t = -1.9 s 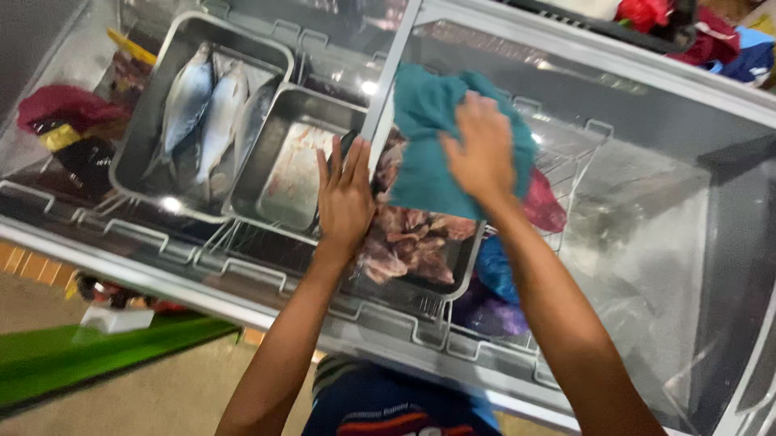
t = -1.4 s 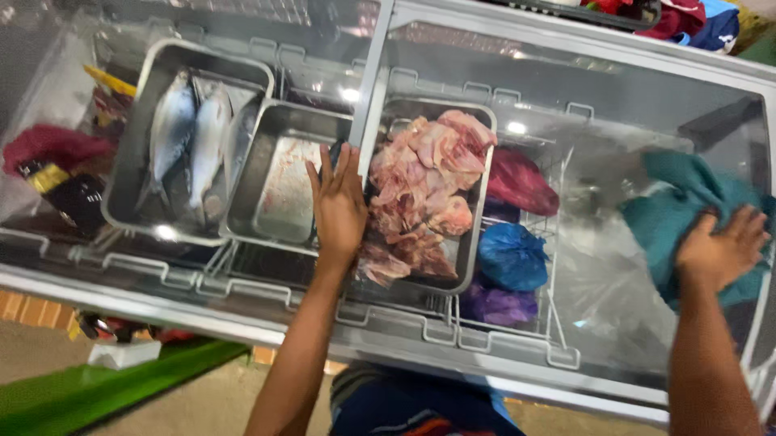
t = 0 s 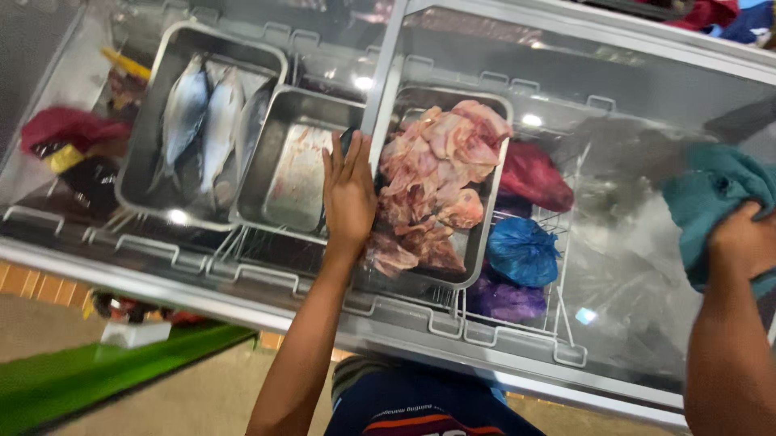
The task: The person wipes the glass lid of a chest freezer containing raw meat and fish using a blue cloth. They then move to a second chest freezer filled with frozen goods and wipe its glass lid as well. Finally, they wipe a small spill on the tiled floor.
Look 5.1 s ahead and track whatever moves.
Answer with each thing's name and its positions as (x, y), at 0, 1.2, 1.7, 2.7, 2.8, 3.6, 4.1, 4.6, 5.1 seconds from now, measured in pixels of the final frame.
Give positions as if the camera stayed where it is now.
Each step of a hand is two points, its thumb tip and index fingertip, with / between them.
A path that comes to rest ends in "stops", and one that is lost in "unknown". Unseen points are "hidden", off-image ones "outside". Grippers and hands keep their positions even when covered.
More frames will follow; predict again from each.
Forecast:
teal cleaning cloth: hidden (615, 155) (620, 169) (740, 226) (735, 220) (615, 183) (409, 269) (410, 198) (433, 280)
left hand: (365, 166)/(365, 138) (363, 168)/(363, 130) (365, 168)/(364, 132) (365, 167)/(364, 131) (365, 167)/(364, 131) (357, 188)/(360, 143) (322, 235)/(320, 194) (315, 245)/(316, 217) (376, 258)/(371, 230)

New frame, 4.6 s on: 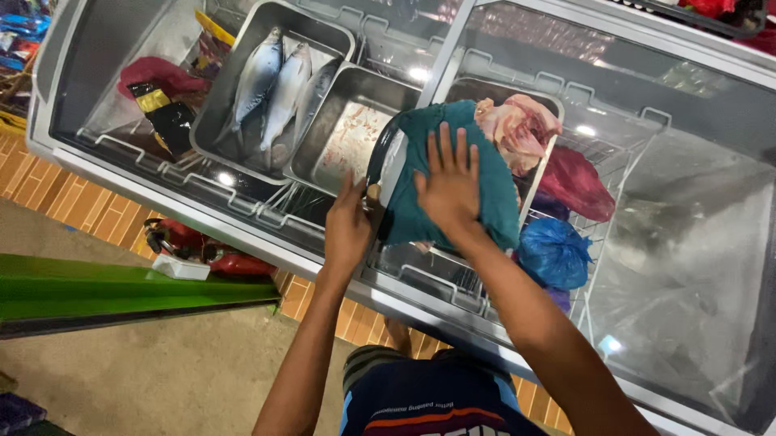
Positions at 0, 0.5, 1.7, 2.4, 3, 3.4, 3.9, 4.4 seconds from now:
teal cleaning cloth: (451, 176) (462, 256) (747, 286) (756, 286) (587, 242) (493, 288) (410, 288) (305, 418)
left hand: (358, 203)/(362, 178) (411, 225)/(410, 198) (618, 302)/(634, 264) (583, 283)/(595, 245) (475, 277)/(476, 240) (412, 295)/(406, 259) (410, 325)/(360, 273) (332, 431)/(307, 414)
right hand: (415, 183)/(430, 144) (435, 274)/(436, 229) (720, 277)/outside (718, 264)/(775, 243) (561, 243)/(577, 198) (460, 295)/(455, 259) (384, 294)/(390, 256) (299, 417)/(277, 397)

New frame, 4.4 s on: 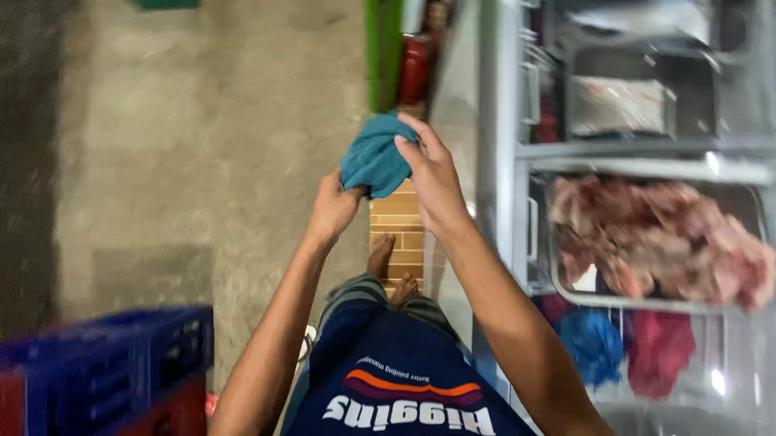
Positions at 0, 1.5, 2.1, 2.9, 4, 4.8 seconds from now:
teal cleaning cloth: (378, 155) (232, 189) (155, 250) (259, 248) hidden (234, 255)
left hand: (365, 188)/(369, 160) (278, 170)/(262, 143) (113, 218)/(117, 204) (240, 202)/(249, 190) (243, 187)/(238, 174) (211, 222)/(219, 220)
right hand: (397, 142)/(396, 119) (259, 126)/(204, 172) (129, 245)/(119, 258) (257, 296)/(243, 296) (251, 246)/(250, 241) (266, 292)/(255, 295)

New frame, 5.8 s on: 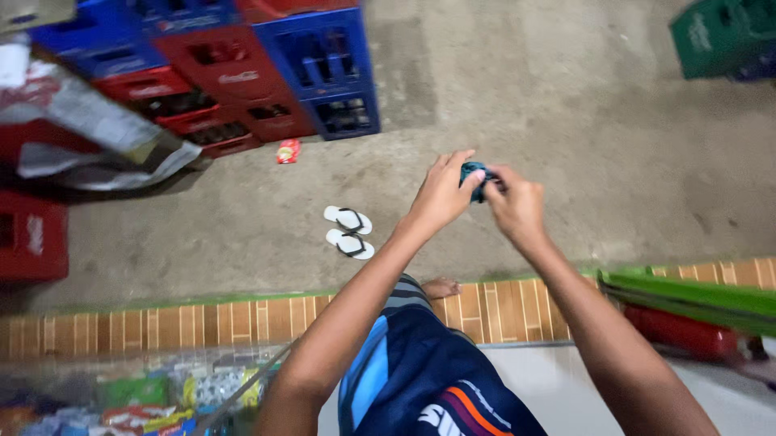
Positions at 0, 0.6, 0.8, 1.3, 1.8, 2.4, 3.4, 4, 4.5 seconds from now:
teal cleaning cloth: (475, 180) (413, 185) (414, 189) (454, 174) (466, 188) (574, 193) (619, 215) (635, 279) (617, 347)
left hand: (478, 176)/(471, 151) (379, 177)/(390, 161) (380, 181)/(392, 162) (458, 193)/(455, 172) (450, 159)/(459, 151) (535, 168)/(519, 161) (594, 181)/(594, 174) (664, 249)/(674, 245) (722, 350)/(731, 353)
right hand: (486, 181)/(486, 170) (448, 166)/(451, 159) (447, 167)/(448, 165) (444, 166)/(454, 158) (481, 205)/(494, 199) (631, 221)/(626, 202) (639, 241)/(648, 226) (603, 316)/(598, 302) (611, 362)/(608, 351)

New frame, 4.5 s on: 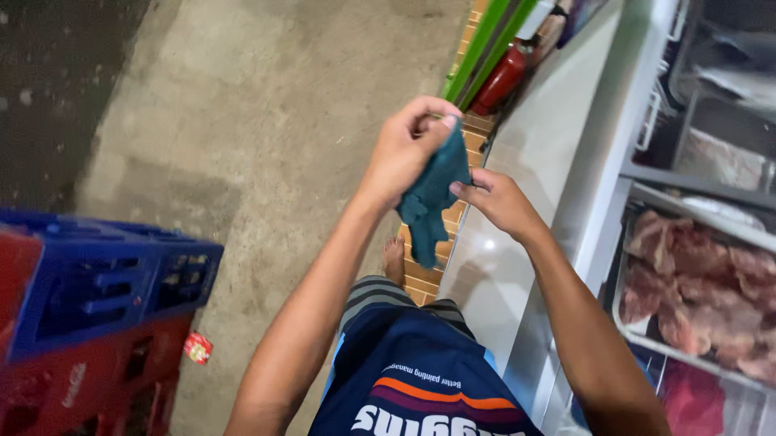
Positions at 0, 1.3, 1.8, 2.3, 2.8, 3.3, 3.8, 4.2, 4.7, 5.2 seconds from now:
teal cleaning cloth: (436, 188) (670, 366) outside (687, 259) outside outside outside outside outside outside
left hand: (450, 124)/(456, 118) (660, 296)/(682, 262) (641, 254)/(655, 225) (676, 202)/(689, 172) (662, 229)/(698, 199) (698, 345)/(742, 335) (711, 423)/(763, 425) (682, 412)/(728, 407) outside/(697, 421) outside
right hand: (455, 191)/(450, 186) (612, 339)/(657, 326) (773, 425)/outside (647, 254)/(682, 233) (727, 369)/outside outside outside outside outside outside

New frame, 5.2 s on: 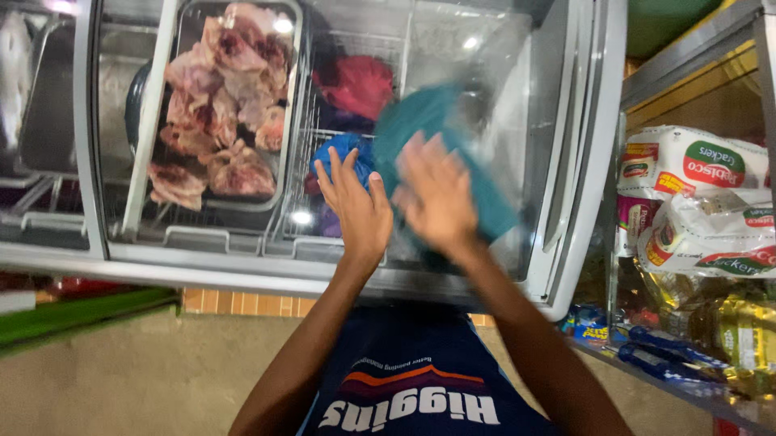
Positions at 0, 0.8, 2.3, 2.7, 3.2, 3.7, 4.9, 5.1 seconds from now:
teal cleaning cloth: (443, 172) (393, 190) (324, 81) (527, 47) (507, 240) (528, 226) (552, 4) outside
left hand: (374, 177)/(352, 153) (325, 139)/(326, 85) (309, 83)/(279, 32) (327, 130)/(301, 83) (425, 202)/(440, 151) (441, 180)/(476, 131) (431, 147)/(453, 87) (421, 145)/(443, 87)
right hand: (406, 197)/(416, 155) (372, 195)/(369, 152) (308, 92)/(308, 43) (527, 56)/(552, 14) (513, 277)/(521, 243) (536, 228)/(573, 195) outside outside

